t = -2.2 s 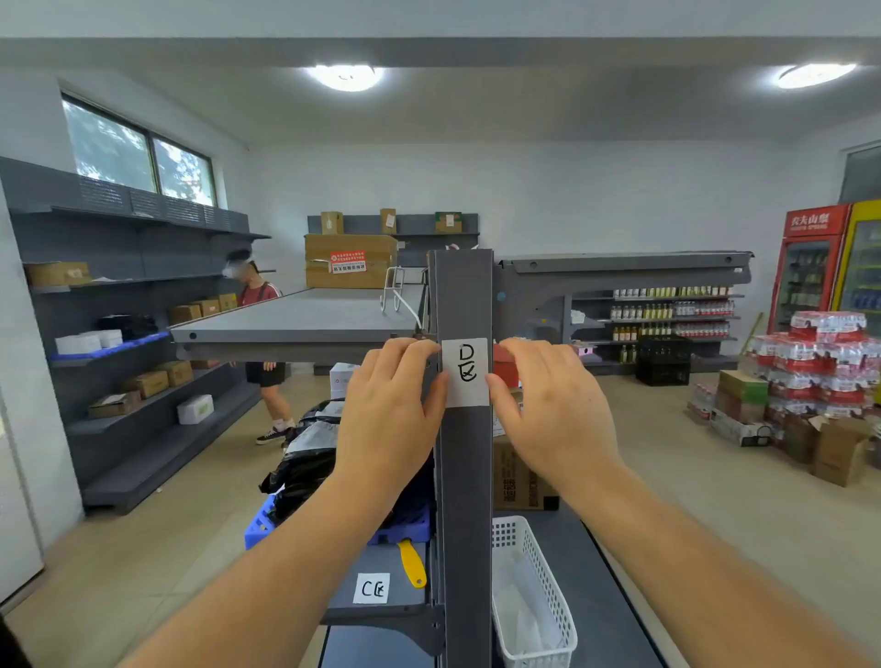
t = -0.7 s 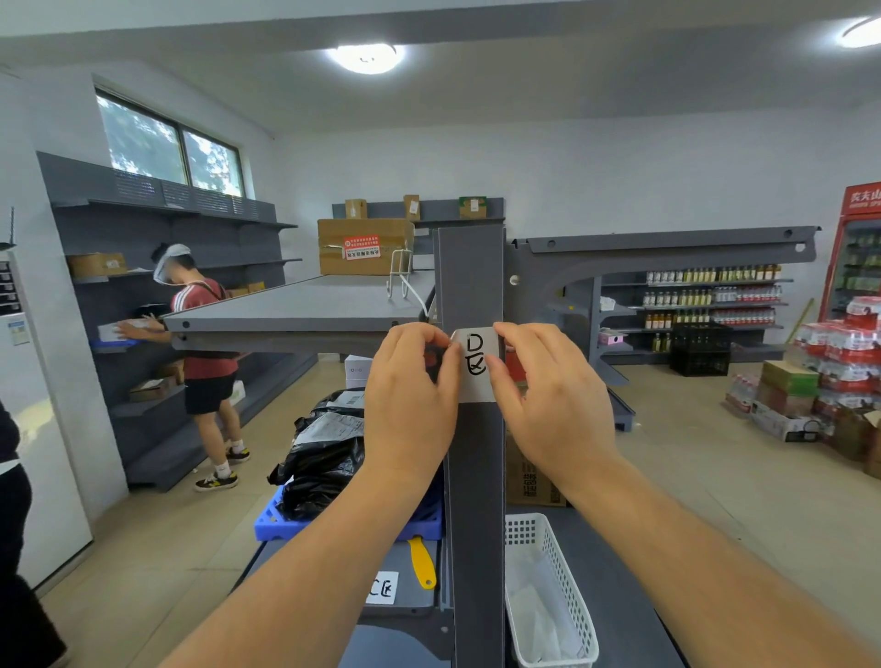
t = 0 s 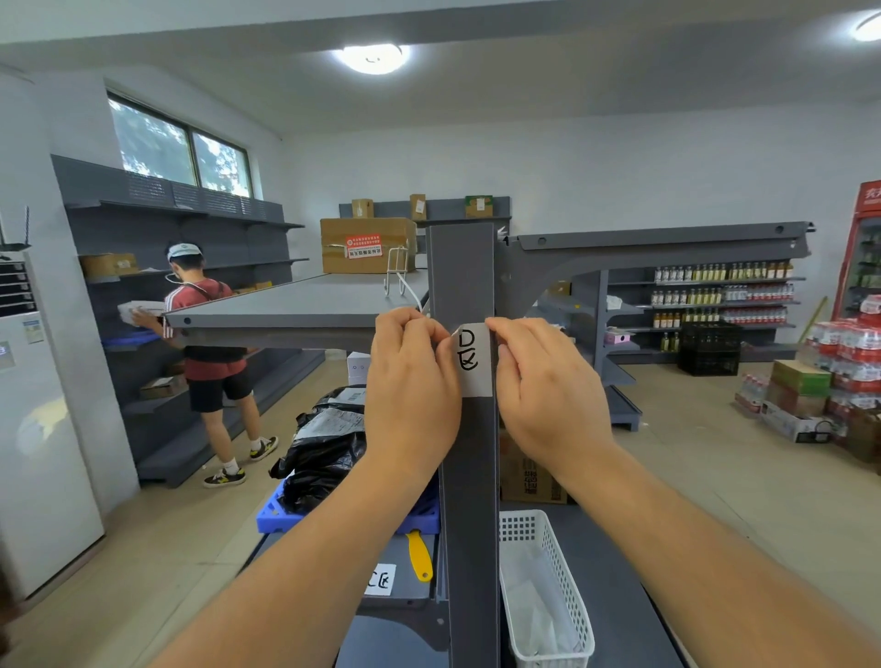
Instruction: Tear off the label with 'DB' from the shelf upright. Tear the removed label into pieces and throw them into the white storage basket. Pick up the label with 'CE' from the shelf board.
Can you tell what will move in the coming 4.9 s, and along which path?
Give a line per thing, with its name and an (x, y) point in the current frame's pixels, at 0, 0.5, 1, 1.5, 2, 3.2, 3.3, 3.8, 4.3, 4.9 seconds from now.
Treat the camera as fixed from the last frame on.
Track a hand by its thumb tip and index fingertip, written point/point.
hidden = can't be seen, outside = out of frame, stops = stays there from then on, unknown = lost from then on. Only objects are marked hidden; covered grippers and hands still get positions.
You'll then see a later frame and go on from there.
white 'DB' label: (471, 359) (479, 362) (480, 406) (516, 534) (543, 498) (550, 567) (553, 571) (549, 606) (546, 635) (546, 635)
left hand: (444, 339)/(444, 343) (452, 375)/(456, 377) (457, 435)/(461, 439) (486, 502)/(487, 504) (521, 511)/(521, 506) (541, 592)/(552, 577) (527, 611)/(538, 605) (401, 619)/(413, 619) (372, 584)/(369, 567) (375, 610)/(374, 594)
right hand: (508, 347)/(495, 322) (521, 344)/(508, 325) (510, 381)/(501, 357) (506, 430)/(488, 415) (541, 484)/(520, 493) (559, 557)/(554, 553) (565, 561)/(556, 559) (557, 553)/(544, 557) (540, 544)/(534, 547) (486, 638)/(478, 651)

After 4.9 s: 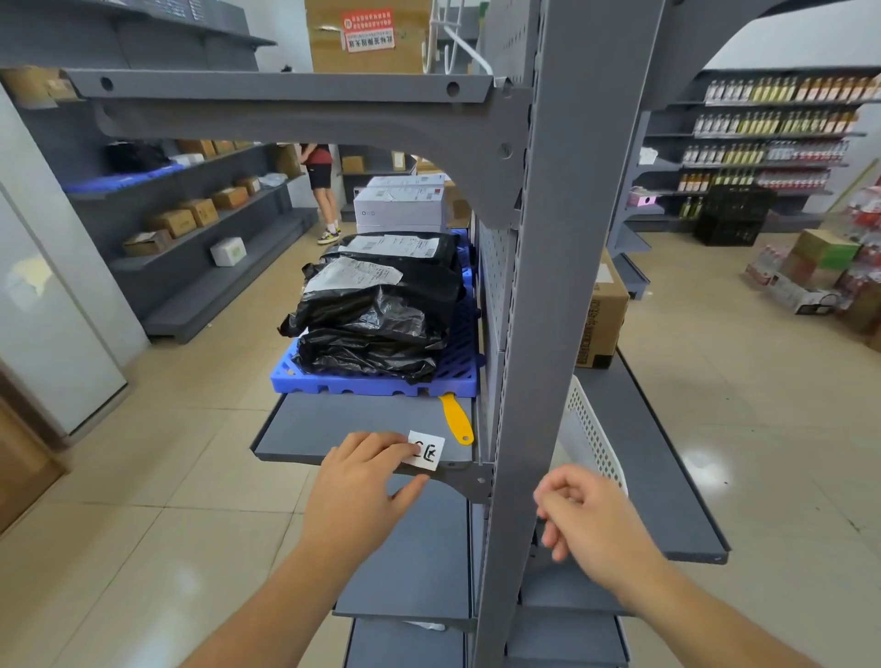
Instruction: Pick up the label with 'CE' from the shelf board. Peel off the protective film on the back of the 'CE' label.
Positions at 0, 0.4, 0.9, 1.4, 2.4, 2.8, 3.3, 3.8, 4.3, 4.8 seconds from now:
white 'CE' label: (423, 450) (436, 458) (481, 437) (520, 470) (572, 475) (575, 477) (579, 477) (577, 477) (581, 454) (592, 448)
translucent backing film: hidden hidden hidden hidden hidden hidden hidden hidden (723, 497) (708, 487)
left hand: (414, 472)/(411, 457) (409, 458)/(415, 454) (422, 438)/(447, 419) (529, 439)/(541, 457) (575, 445)/(594, 462) (580, 449)/(598, 464) (580, 447)/(601, 464) (585, 450)/(595, 459) (588, 434)/(576, 431) (573, 432)/(596, 446)
right hand: (541, 503)/(533, 515) (474, 469)/(458, 494) (516, 418)/(500, 436) (558, 443)/(540, 459) (609, 442)/(612, 469) (609, 447)/(609, 475) (612, 446)/(611, 469) (606, 448)/(608, 478) (602, 434)/(603, 461) (597, 432)/(595, 454)

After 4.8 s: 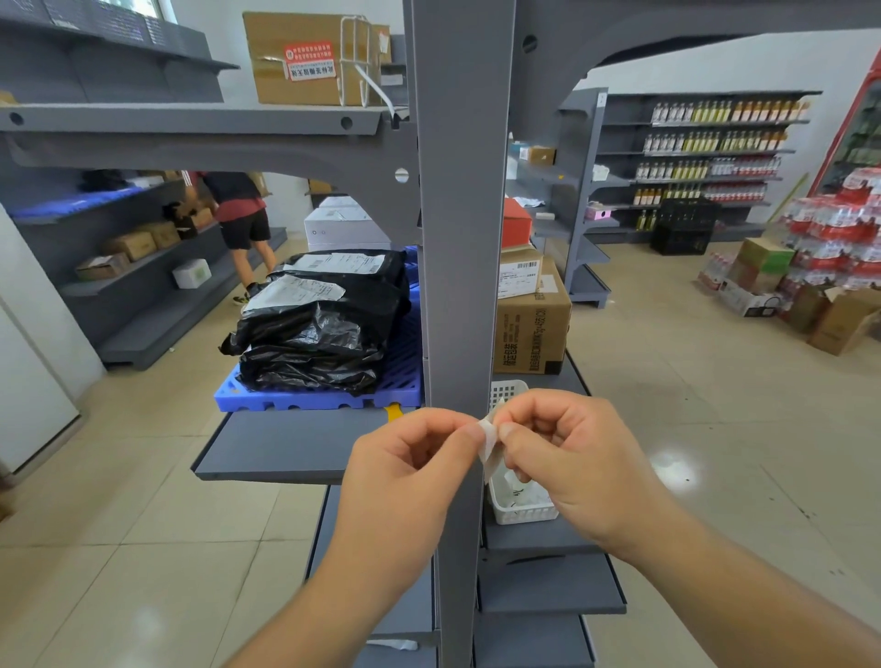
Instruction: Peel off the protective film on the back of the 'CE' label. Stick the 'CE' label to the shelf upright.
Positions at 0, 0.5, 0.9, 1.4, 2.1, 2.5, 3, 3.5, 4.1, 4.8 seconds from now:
white 'CE' label: (486, 441) (468, 415) (460, 427) (443, 429) (446, 421) (477, 396) (474, 364) (470, 244) (464, 193) (461, 191)
translucent backing film: (494, 452) (515, 405) (522, 432) (508, 435) (519, 439) stops
left hand: (475, 428)/(492, 439) (439, 413)/(454, 422) (430, 424)/(447, 434) (414, 423)/(429, 432) (420, 417)/(434, 424) (449, 399)/(464, 403) (469, 373)/(493, 385) (449, 244)/(462, 254) (446, 182)/(444, 214) (449, 180)/(427, 223)
right hand: (499, 427)/(487, 446) (545, 411)/(537, 422) (552, 423)/(553, 437) (526, 419)/(534, 428) (543, 384)/(538, 388) (470, 435)/(478, 419) (487, 387)/(481, 385) (503, 232)/(493, 238) (497, 185)/(492, 199) (490, 181)/(492, 202)

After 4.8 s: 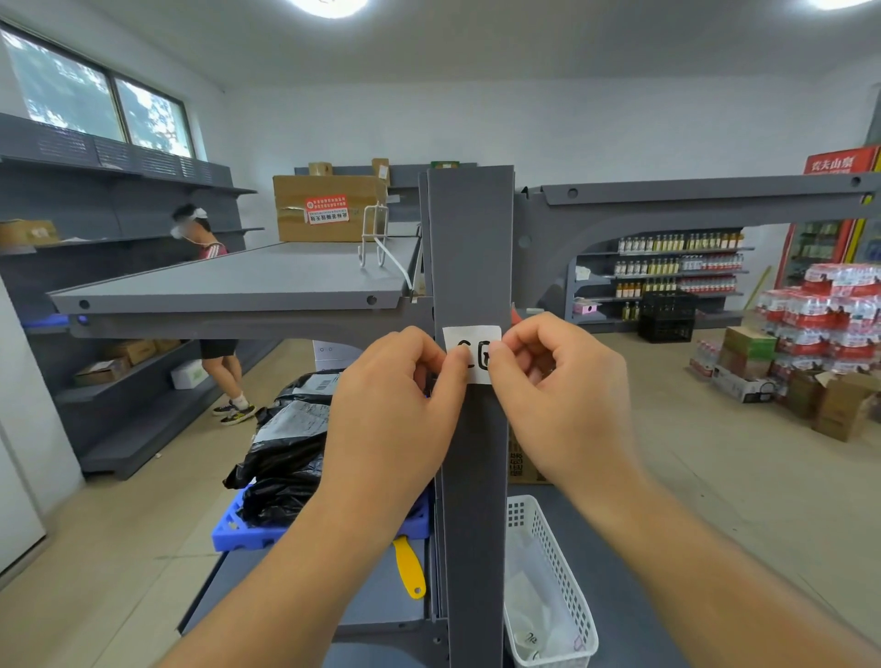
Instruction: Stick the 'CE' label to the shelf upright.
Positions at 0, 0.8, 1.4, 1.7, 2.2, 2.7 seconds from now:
left hand: (461, 345)/(443, 382) (466, 322)/(436, 355) (464, 353)/(436, 369) (444, 371)/(436, 379) (452, 374)/(439, 381) (462, 315)/(429, 381)
right hand: (497, 344)/(501, 363) (484, 325)/(507, 336) (483, 354)/(508, 344) (506, 364)/(510, 358) (492, 373)/(508, 361) (486, 322)/(511, 355)

